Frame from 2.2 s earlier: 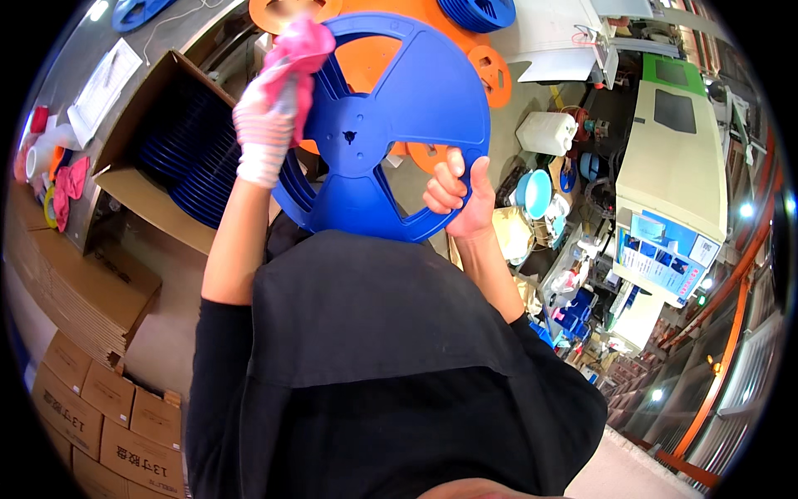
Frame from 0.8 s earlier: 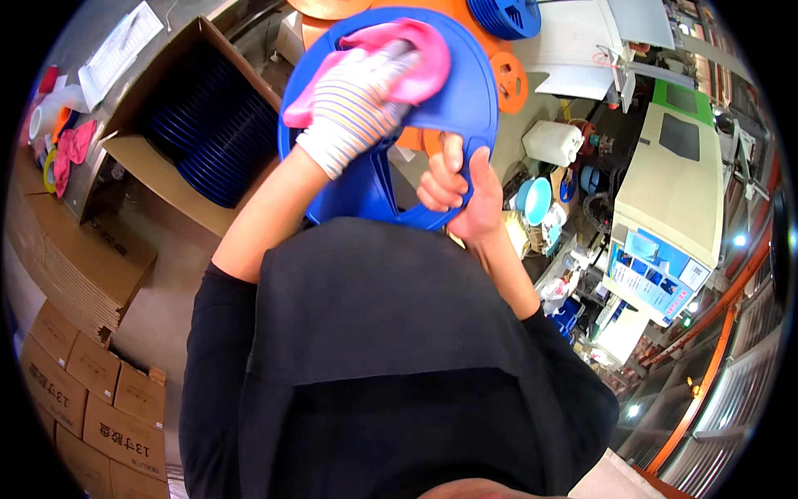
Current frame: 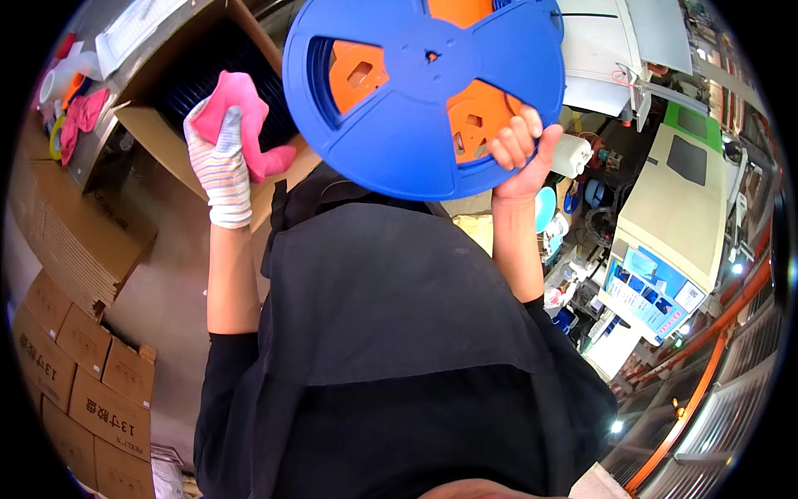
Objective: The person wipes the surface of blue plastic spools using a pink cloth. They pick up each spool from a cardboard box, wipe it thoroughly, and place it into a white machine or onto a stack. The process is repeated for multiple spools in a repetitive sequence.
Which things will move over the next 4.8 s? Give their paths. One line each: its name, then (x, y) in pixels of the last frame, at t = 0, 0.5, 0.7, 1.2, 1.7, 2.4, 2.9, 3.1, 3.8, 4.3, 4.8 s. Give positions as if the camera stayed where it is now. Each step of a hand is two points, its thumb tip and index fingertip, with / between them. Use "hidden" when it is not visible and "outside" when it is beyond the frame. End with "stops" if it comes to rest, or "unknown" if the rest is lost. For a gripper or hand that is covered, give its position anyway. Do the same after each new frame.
pink cloth: (242, 120) (323, 121) (358, 90) (340, 116) (326, 124) (323, 133) (334, 139) (333, 141) (224, 179) (227, 171) (273, 216)
blue plastic spool: (429, 65) (346, 82) (248, 102) (222, 111) (214, 116) (198, 141) (212, 135) (214, 136) (175, 149) (189, 126) (213, 163)
blue plastic spool: hidden (402, 75) (417, 54) (467, 105) (441, 101) (413, 96) (418, 101) (419, 104) (411, 131) (413, 133) (408, 101)
left hand: (236, 108)/(219, 100) (378, 107)/(342, 52) (322, 117)/(339, 80) (257, 130)/(295, 97) (256, 126)/(291, 96) (243, 141)/(270, 110) (246, 139)/(272, 111) (247, 141)/(271, 115) (205, 152)/(198, 145) (199, 140)/(207, 138) (271, 213)/(273, 212)
right hand: (565, 130)/(538, 136) (428, 157)/(391, 127) (446, 125)/(418, 103) (535, 116)/(502, 103) (523, 108)/(487, 97) (495, 87)/(460, 84) (494, 93)/(460, 92) (497, 97)/(463, 95) (487, 127)/(456, 124) (492, 132)/(462, 128) (505, 119)/(466, 110)

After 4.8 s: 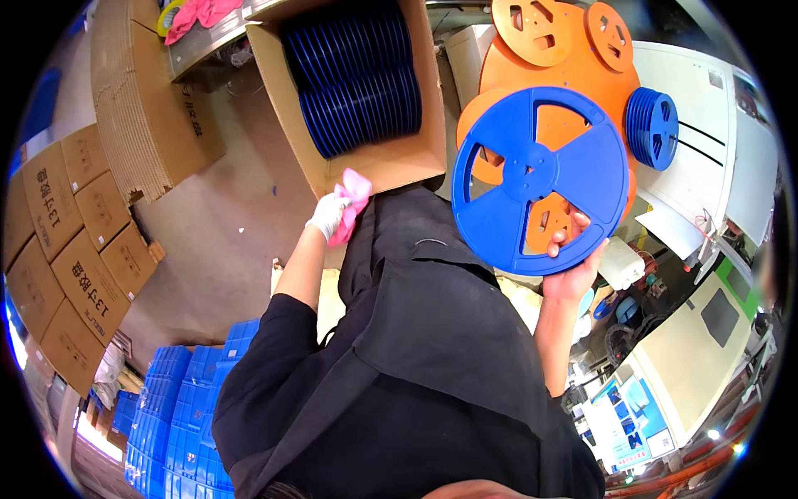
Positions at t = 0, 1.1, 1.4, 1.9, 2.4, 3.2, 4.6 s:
pink cloth: (350, 202) (394, 120) (427, 131) (494, 187) (483, 180) (439, 149) (358, 175)
blue plastic spool: (537, 177) (548, 188) (556, 197) (477, 164) (452, 154) (389, 127) (325, 96)
left hand: (350, 199)/(352, 198) (422, 148)/(418, 121) (511, 221)/(506, 144) (444, 176)/(477, 157) (423, 159)/(454, 144) (397, 139)/(423, 126) (326, 138)/(350, 127)
right hand: (607, 238)/(581, 213) (611, 279)/(597, 263) (613, 286)/(592, 268) (583, 285)/(584, 249) (589, 249)/(583, 230) unknown

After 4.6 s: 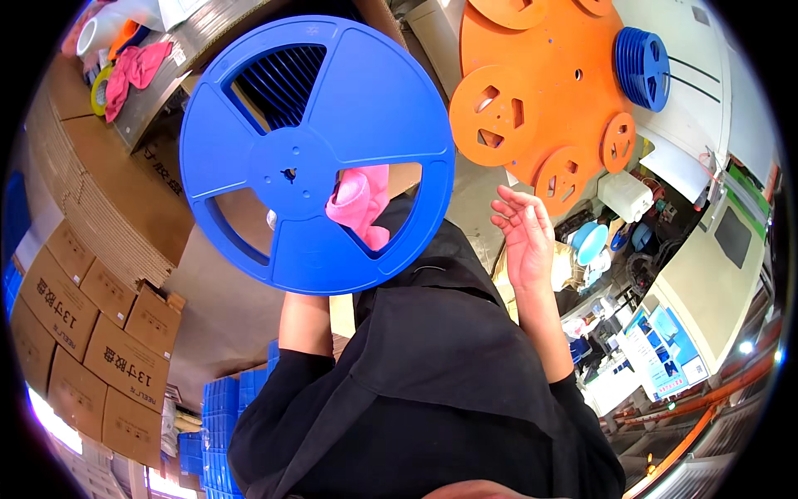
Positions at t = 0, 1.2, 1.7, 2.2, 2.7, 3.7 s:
pink cloth: (359, 203) (356, 222) (298, 167) (298, 158) (414, 197) (572, 124)
blue plastic spool: (305, 162) (281, 202) (260, 146) (269, 115) (294, 152) hidden
left hand: (319, 193)/(339, 166) (301, 231)/(312, 201) (276, 149)/(271, 138) (269, 127)/(280, 121) (400, 179)/(412, 172) (432, 197)/(427, 190)
right hand: (529, 205)/(514, 195) (392, 110)/(385, 112) (461, 195)/(457, 185) (455, 202)/(450, 193) (422, 228)/(428, 186) (485, 265)/(488, 257)

